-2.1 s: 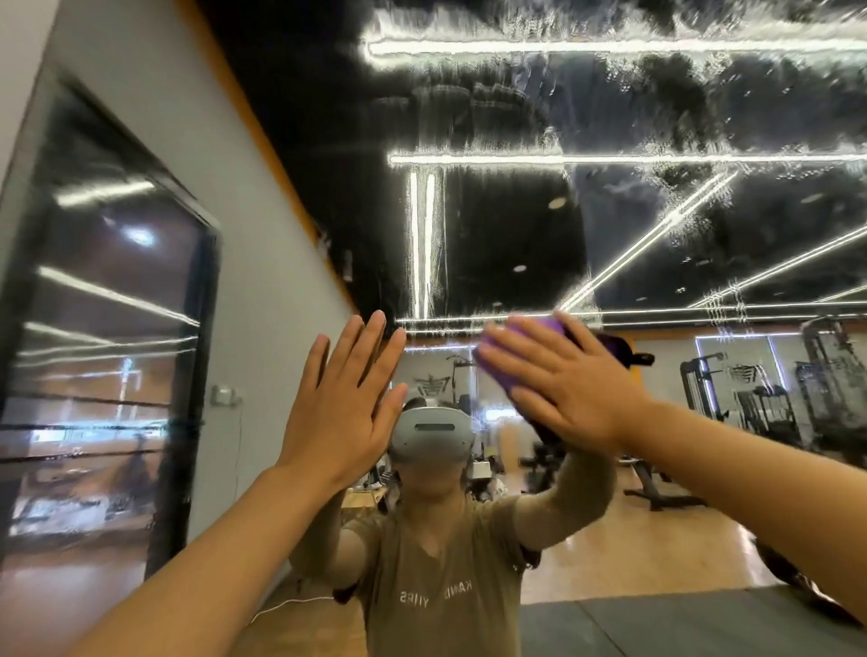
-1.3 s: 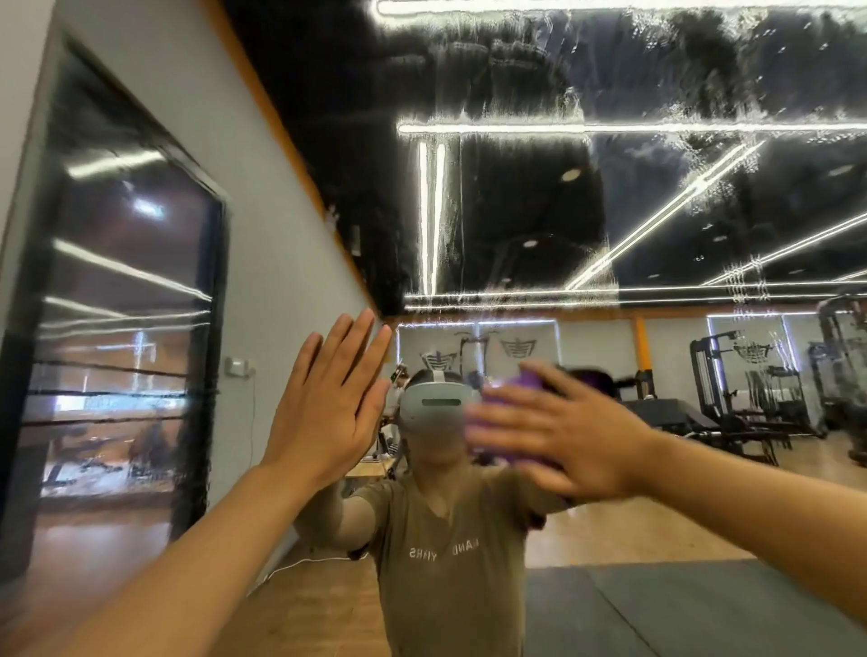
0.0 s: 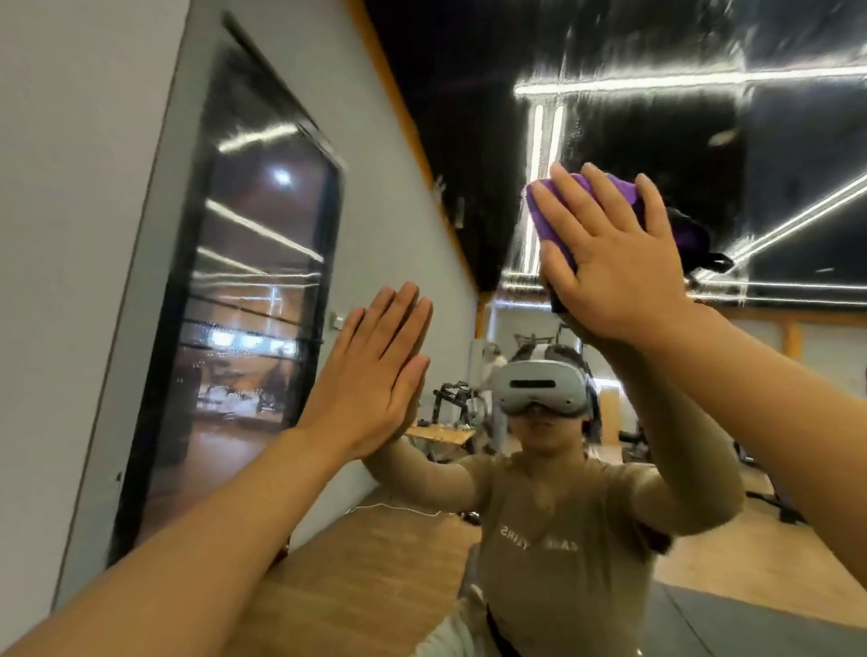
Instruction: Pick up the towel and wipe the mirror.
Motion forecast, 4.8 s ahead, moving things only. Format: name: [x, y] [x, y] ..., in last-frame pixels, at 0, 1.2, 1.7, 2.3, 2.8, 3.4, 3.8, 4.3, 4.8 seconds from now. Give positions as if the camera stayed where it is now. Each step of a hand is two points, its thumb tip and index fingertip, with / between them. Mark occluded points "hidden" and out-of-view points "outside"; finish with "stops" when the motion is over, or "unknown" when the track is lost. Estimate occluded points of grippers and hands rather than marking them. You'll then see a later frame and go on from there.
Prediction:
purple and black towel: [596, 230] [443, 486] [509, 285] [467, 424] [420, 383] [427, 285] [333, 467] [355, 305] [272, 512]
left hand: [424, 352]/[425, 290] [335, 390]/[342, 327] [328, 394]/[337, 334] [327, 398]/[336, 335] [305, 398]/[311, 336] [266, 415]/[271, 351] [232, 425]/[235, 360] [213, 430]/[222, 367] [197, 448]/[198, 383]
right hand: [546, 239]/[540, 185] [418, 521]/[400, 454] [466, 288]/[485, 226] [450, 461]/[421, 403] [392, 401]/[392, 336] [392, 292]/[402, 232] [309, 505]/[293, 441] [325, 320]/[329, 262] [247, 560]/[219, 503]

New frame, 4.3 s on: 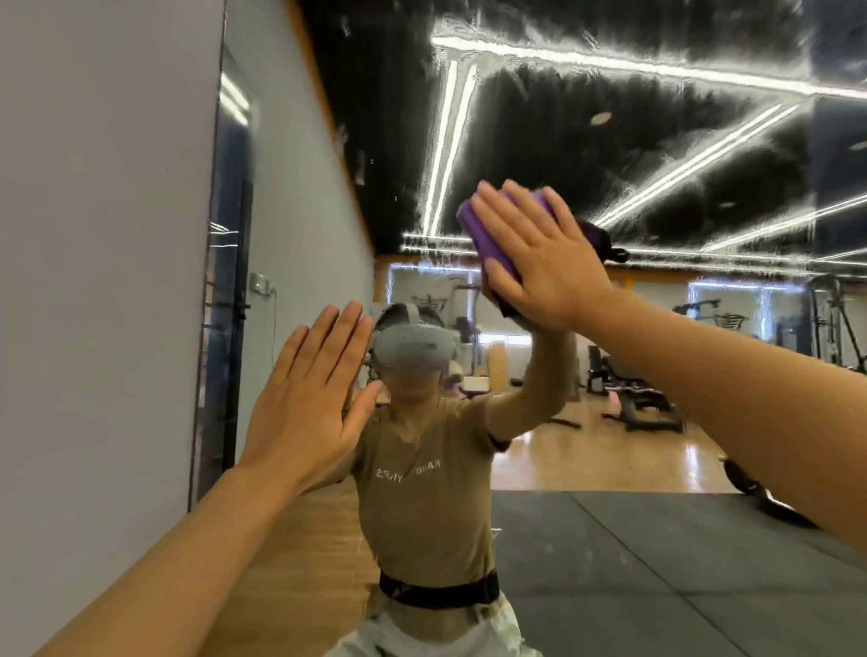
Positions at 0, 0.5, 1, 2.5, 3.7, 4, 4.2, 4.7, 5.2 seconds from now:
purple and black towel: [519, 244] [447, 451] [452, 243] [334, 397] [283, 353] [266, 383] [258, 431] [280, 458] [294, 409]
left hand: [379, 379]/[360, 313] [348, 402]/[332, 333] [323, 419]/[297, 344] [247, 467]/[225, 382] [210, 439]/[216, 276] [211, 433]/[219, 272] [205, 437]/[220, 274] [211, 426]/[215, 275] [243, 364]/[220, 267]
right hand: [487, 259]/[478, 200] [429, 501]/[387, 453] [413, 254]/[414, 196] [322, 440]/[277, 394] [267, 380]/[233, 342] [236, 432]/[213, 377] [238, 483]/[202, 433] [252, 514]/[221, 456] [272, 455]/[249, 398]

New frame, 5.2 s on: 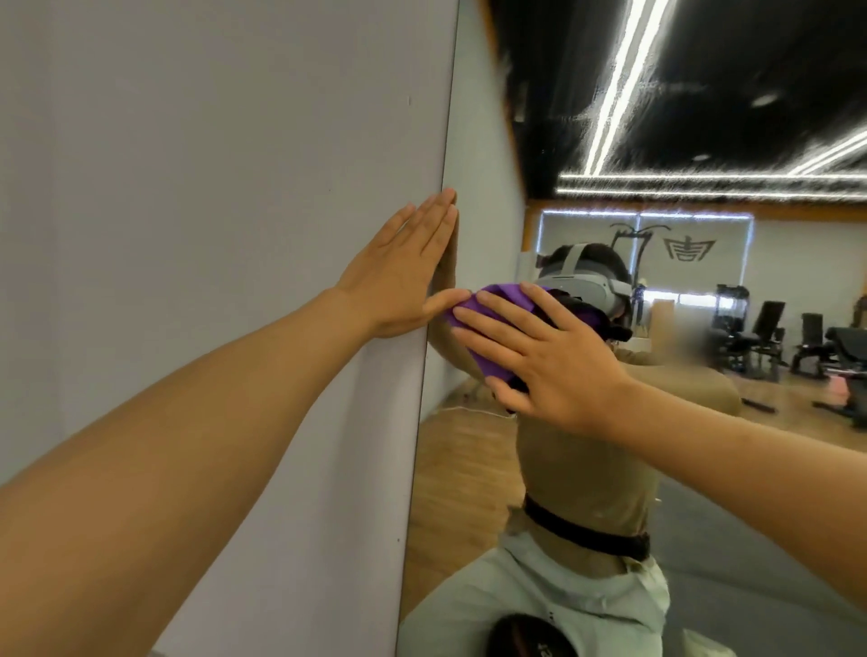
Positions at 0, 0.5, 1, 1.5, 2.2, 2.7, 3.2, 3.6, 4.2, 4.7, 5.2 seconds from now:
purple and black towel: [507, 331] [477, 487] [554, 340] [547, 449] [564, 523] [687, 364] [669, 513] [763, 359] [794, 468] [846, 471] outside
left hand: [470, 284]/[452, 193] [481, 288]/[446, 198] [490, 283]/[444, 200] [484, 278]/[483, 219] [548, 295]/[476, 233] [548, 300]/[478, 239] [544, 302]/[489, 254] [536, 308]/[487, 255] [541, 315]/[489, 259] [543, 315]/[491, 263] [536, 317]/[503, 270]
right hand: [488, 369]/[467, 317] [479, 532]/[440, 490] [512, 373]/[507, 312] [533, 487]/[498, 440] [537, 562]/[510, 503] [633, 379]/[647, 317] [620, 530]/[617, 467] [705, 367]/[735, 305] [741, 492]/[735, 420] [773, 481]/[795, 413] [832, 507]/[793, 433]

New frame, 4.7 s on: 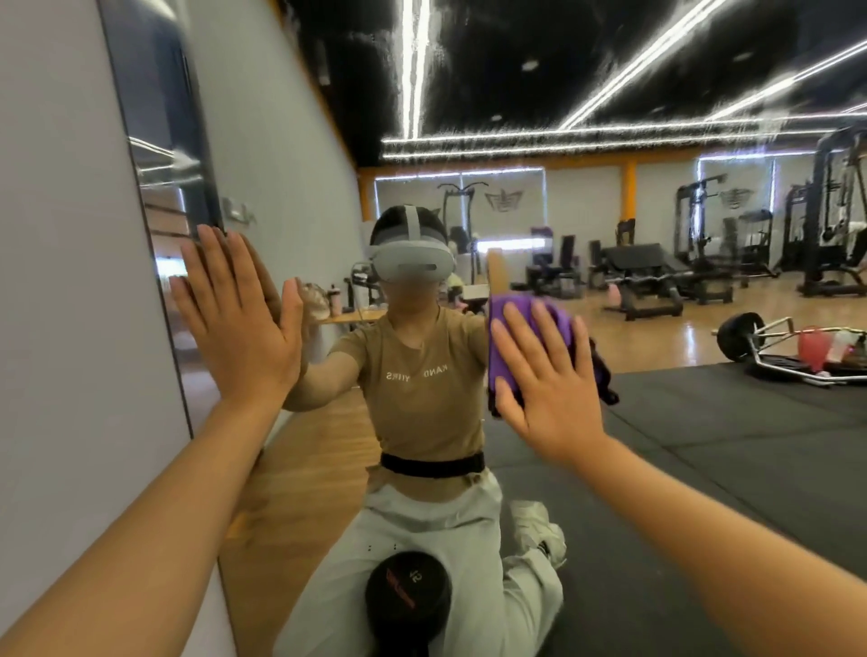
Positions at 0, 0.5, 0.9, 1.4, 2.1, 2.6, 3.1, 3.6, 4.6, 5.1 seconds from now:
purple and black towel: [536, 350] [557, 344] [599, 257] [613, 421] [659, 361] [686, 275] [699, 294] [716, 264] [710, 387] [711, 330]
left hand: [286, 275]/[219, 230] [280, 279]/[237, 236] [328, 289]/[257, 233] [338, 301]/[306, 245] [416, 334]/[374, 271] stops
right hand: [500, 372]/[501, 315] [541, 378]/[506, 331] [559, 274]/[571, 212] [577, 442]/[575, 382] [616, 376]/[632, 321] [645, 281]/[680, 224] [661, 307]/[687, 250] [680, 271]/[714, 214] [671, 400]/[678, 345] [677, 344]/[700, 288]

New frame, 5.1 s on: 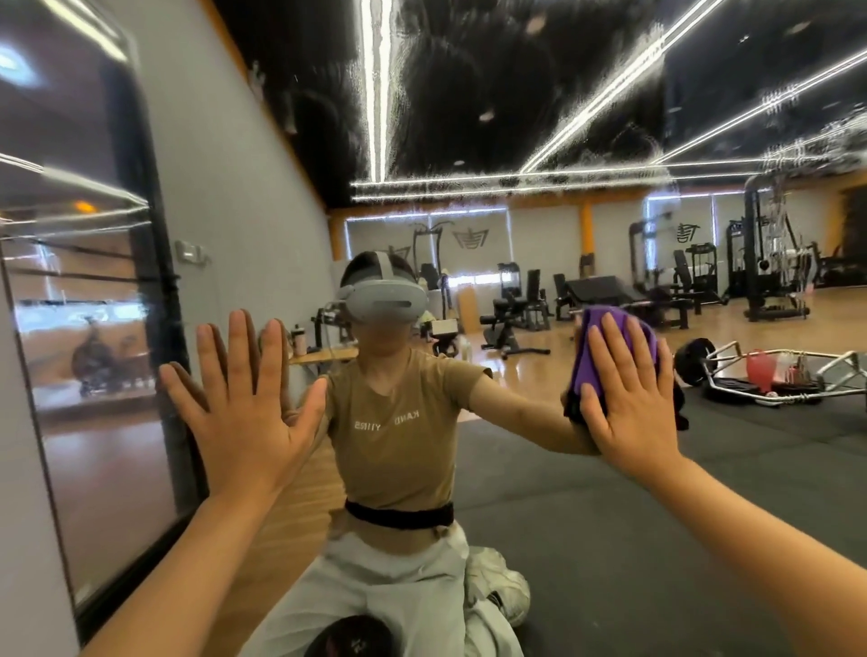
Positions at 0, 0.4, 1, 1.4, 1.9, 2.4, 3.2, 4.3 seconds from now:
purple and black towel: [616, 363] [628, 507] [615, 404] [629, 528] [643, 610] [645, 503] [648, 582] [607, 654]
left hand: [318, 379]/[267, 317] [316, 379]/[265, 319] [355, 463]/[307, 402] [404, 525]/[354, 466] [434, 582]/[383, 523] [428, 581]/[383, 531] [428, 578]/[384, 532] [424, 575]/[379, 536]
right hand: [587, 378]/[603, 322] [597, 524]/[601, 466] [585, 419]/[599, 363] [600, 550]/[601, 492] [613, 627]/[607, 569] [616, 512]/[636, 459] [615, 594]/[620, 536] outside/[569, 627]

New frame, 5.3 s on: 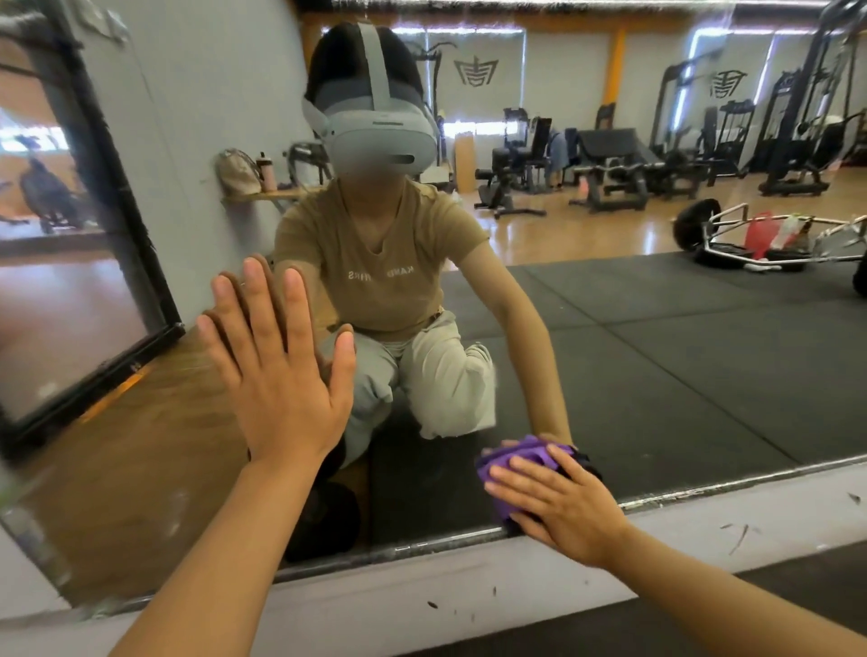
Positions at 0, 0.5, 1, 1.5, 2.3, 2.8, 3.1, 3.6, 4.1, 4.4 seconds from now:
purple and black towel: [528, 477] [570, 225] [534, 490] [531, 230] [503, 499] [480, 242] [439, 428] [434, 406] [431, 302] [436, 517]
left hand: [339, 325]/[274, 271] [339, 328]/[276, 270] [340, 344]/[283, 286] [342, 346]/[288, 287] [341, 345]/[287, 290] [335, 349]/[285, 286] [299, 370]/[281, 303] [302, 372]/[281, 305] [298, 379]/[280, 307] [284, 389]/[267, 318]
right hand: [513, 503]/[487, 465] [529, 251]/[553, 176] [522, 520]/[493, 482] [495, 259]/[520, 170] [490, 529]/[464, 491] [434, 275]/[439, 198] [423, 466]/[391, 425] [419, 446]/[378, 408] [392, 342]/[385, 272] [443, 529]/[401, 511]

